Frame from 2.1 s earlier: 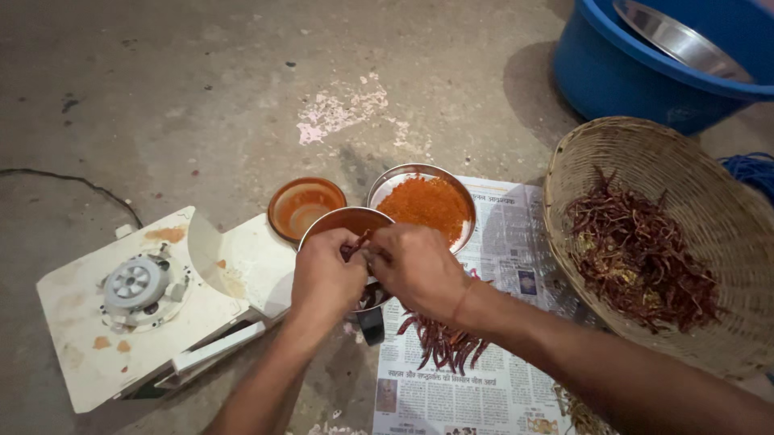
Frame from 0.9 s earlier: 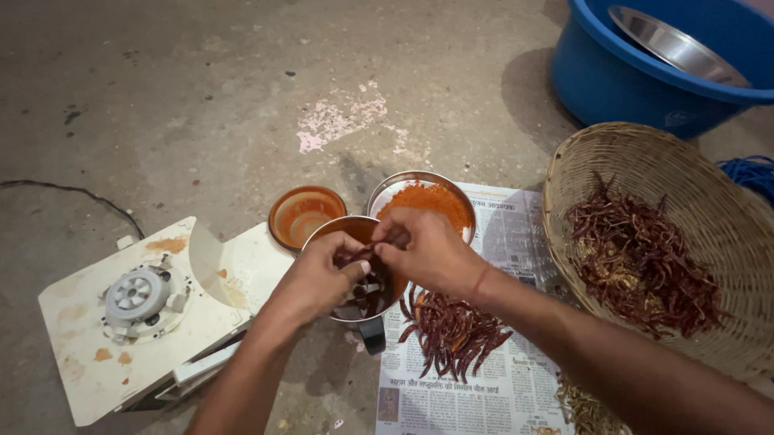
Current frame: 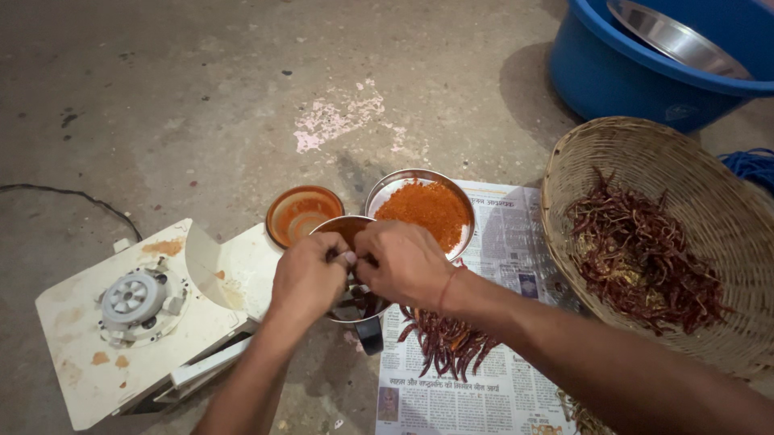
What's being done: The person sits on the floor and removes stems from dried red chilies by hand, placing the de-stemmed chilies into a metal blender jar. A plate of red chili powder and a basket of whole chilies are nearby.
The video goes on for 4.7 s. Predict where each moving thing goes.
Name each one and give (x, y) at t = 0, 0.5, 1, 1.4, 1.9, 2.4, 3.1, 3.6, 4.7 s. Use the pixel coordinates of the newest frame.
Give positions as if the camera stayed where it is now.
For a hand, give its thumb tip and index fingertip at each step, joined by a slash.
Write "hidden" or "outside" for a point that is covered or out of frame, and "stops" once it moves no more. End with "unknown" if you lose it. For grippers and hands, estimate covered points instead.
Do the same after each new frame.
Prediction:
small bunch of dried red chilies: (352, 259) (345, 253) (345, 251) (341, 247) (345, 251) (352, 257) (352, 248) (351, 256) hidden
left hand: (350, 253)/(344, 261) (337, 244)/(336, 243) (342, 239)/(342, 234) (341, 247)/(341, 236) (347, 255)/(340, 258) (340, 255)/(344, 252) (345, 248)/(346, 244) (341, 251)/(344, 252) (350, 244)/(348, 228)
right hand: (365, 264)/(372, 260) (365, 263)/(363, 257) (360, 260)/(353, 244) (369, 262)/(362, 241) (361, 261)/(360, 254) (366, 259)/(366, 262) (366, 248)/(362, 241) (364, 257)/(366, 253) (438, 227)/(432, 226)

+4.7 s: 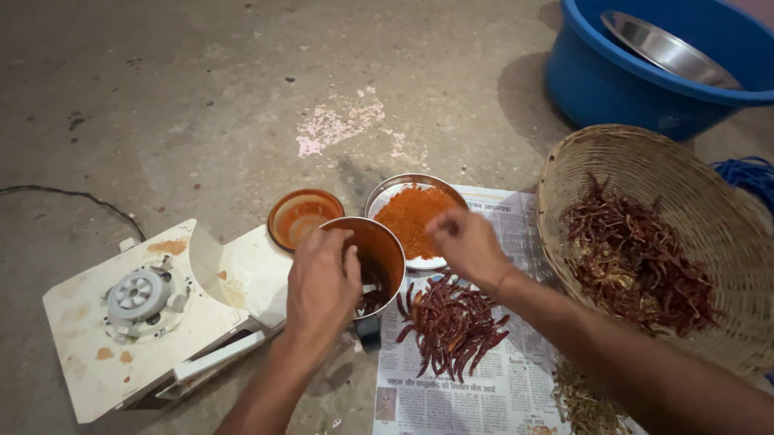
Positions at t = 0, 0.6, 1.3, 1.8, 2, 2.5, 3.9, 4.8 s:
small bunch of dried red chilies: hidden (427, 311) (450, 297) (420, 242) (370, 245) (352, 246) (342, 251) (343, 252)
left hand: (351, 248)/(349, 233) (365, 260)/(368, 248) (357, 258)/(358, 245) (352, 235)/(365, 238) (353, 238)/(370, 242) (349, 237)/(355, 244) (333, 244)/(339, 239) (351, 245)/(348, 239)
right hand: (437, 232)/(430, 232) (444, 340)/(410, 307) (460, 299)/(449, 297) (423, 249)/(421, 247) (386, 244)/(375, 240) (351, 247)/(348, 242) (356, 250)/(345, 233) (353, 246)/(350, 246)

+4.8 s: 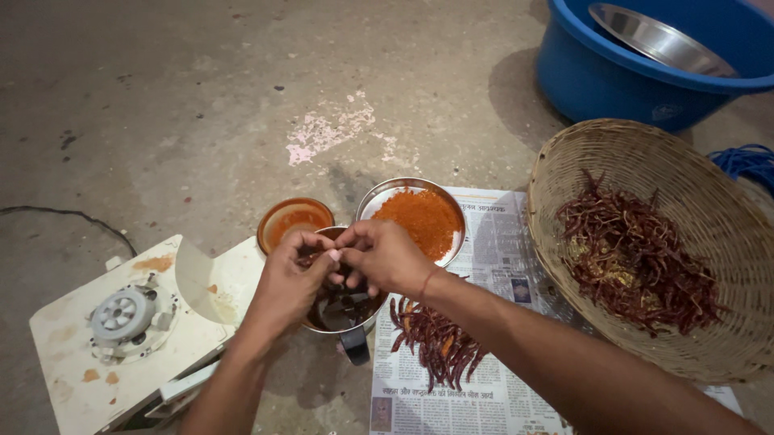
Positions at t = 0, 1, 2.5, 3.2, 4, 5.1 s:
small bunch of dried red chilies: (329, 259) (329, 255) (331, 255) (330, 259) (333, 258) (325, 242)
left hand: (336, 251)/(333, 245) (321, 241)/(325, 242) (319, 250)/(319, 246) (318, 246)/(317, 243) (330, 256)/(330, 250) (318, 248)/(323, 235)
right hand: (339, 251)/(337, 252) (341, 253)/(333, 250) (339, 260)/(342, 258) (332, 267)/(322, 246) (339, 255)/(340, 256) (335, 260)/(327, 234)

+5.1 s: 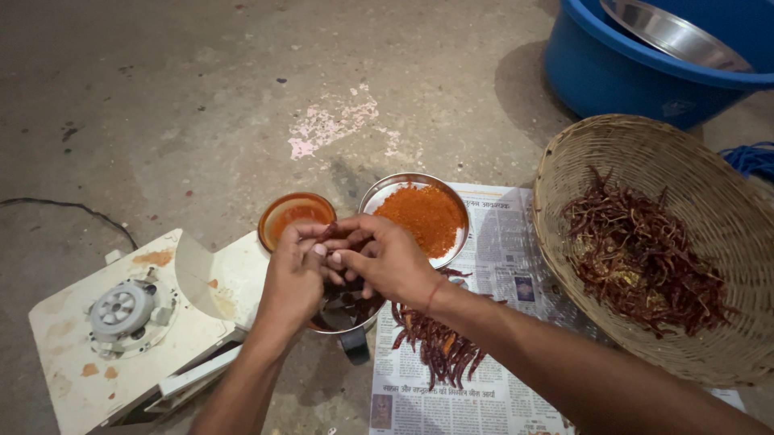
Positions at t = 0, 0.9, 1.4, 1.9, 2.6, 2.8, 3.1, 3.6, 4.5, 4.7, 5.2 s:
single dried red chili: (405, 245) (405, 245) (405, 245) (405, 245) (405, 245) (405, 245) (405, 245) (405, 245) hidden hidden (401, 208)
left hand: (322, 244)/(327, 231) (314, 251)/(319, 227) (325, 248)/(333, 231) (329, 248)/(340, 232) (335, 245)/(343, 234) (335, 244)/(343, 236) (333, 243)/(343, 238) (336, 246)/(344, 241) (342, 252)/(349, 247) (342, 251)/(350, 245) (350, 246)/(348, 235)
right hand: (339, 256)/(331, 230) (347, 248)/(346, 242) (347, 248)/(342, 243) (349, 248)/(345, 247) (423, 329)/(421, 298) (421, 318)/(426, 278) (417, 307)/(433, 283) (420, 262)/(414, 254) (402, 263)/(392, 250) (409, 248)/(399, 237) (419, 195)/(420, 189)

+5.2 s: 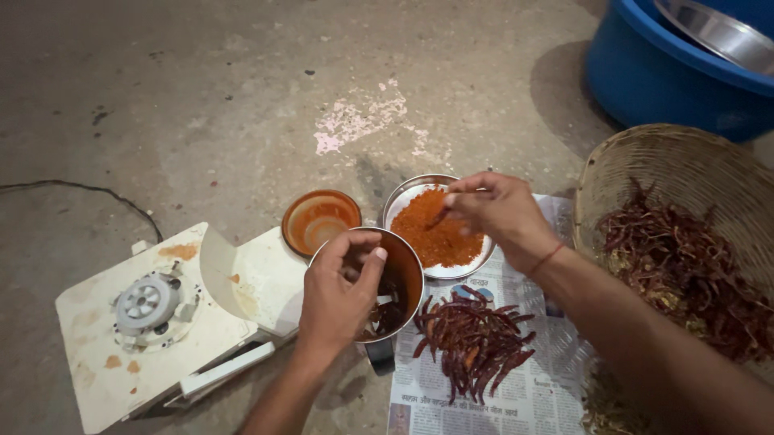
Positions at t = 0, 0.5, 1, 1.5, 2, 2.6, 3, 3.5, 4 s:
single dried red chili: (438, 216) (395, 250) (384, 257) hidden hidden hidden hidden hidden hidden
handful of dried red chilies: hidden hidden hidden hidden hidden (447, 322) (460, 319) (502, 295) (483, 252)
left hand: (380, 252)/(378, 240) (393, 260)/(387, 249) (379, 257)/(378, 251) (371, 249)/(368, 254) (370, 251)/(371, 253) (371, 250)/(374, 251) (370, 249)/(371, 250) (369, 247)/(369, 248) (365, 238)/(376, 247)
right hand: (452, 202)/(452, 195) (407, 241)/(409, 238) (395, 257)/(390, 249) (386, 270)/(387, 261) (432, 250)/(421, 241) (443, 336)/(412, 312) (469, 324)/(456, 317) (499, 310)/(492, 309) (477, 255)/(467, 259)

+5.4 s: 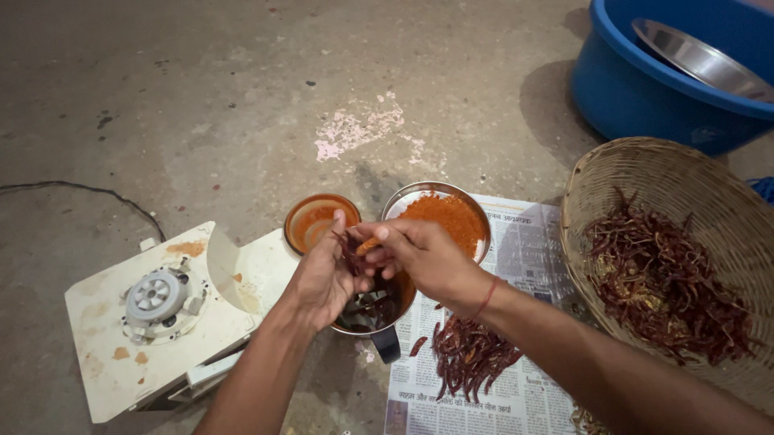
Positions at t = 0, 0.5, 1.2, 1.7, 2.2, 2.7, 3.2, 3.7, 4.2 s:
left hand: (336, 213)/(376, 235) (341, 212)/(367, 242) (353, 242)/(372, 242) (375, 253)/(366, 245) (363, 260)/(369, 256) (351, 267)/(353, 260) (351, 262)/(344, 249) (347, 270)/(345, 245) (360, 253)/(348, 242)
right hand: (378, 230)/(356, 234) (379, 247)/(373, 237) (399, 239)/(392, 229) (381, 251)/(375, 246) (378, 262)/(377, 254) (376, 268)/(375, 260) (365, 276)/(356, 254) (370, 274)/(359, 264) (382, 253)/(383, 247)

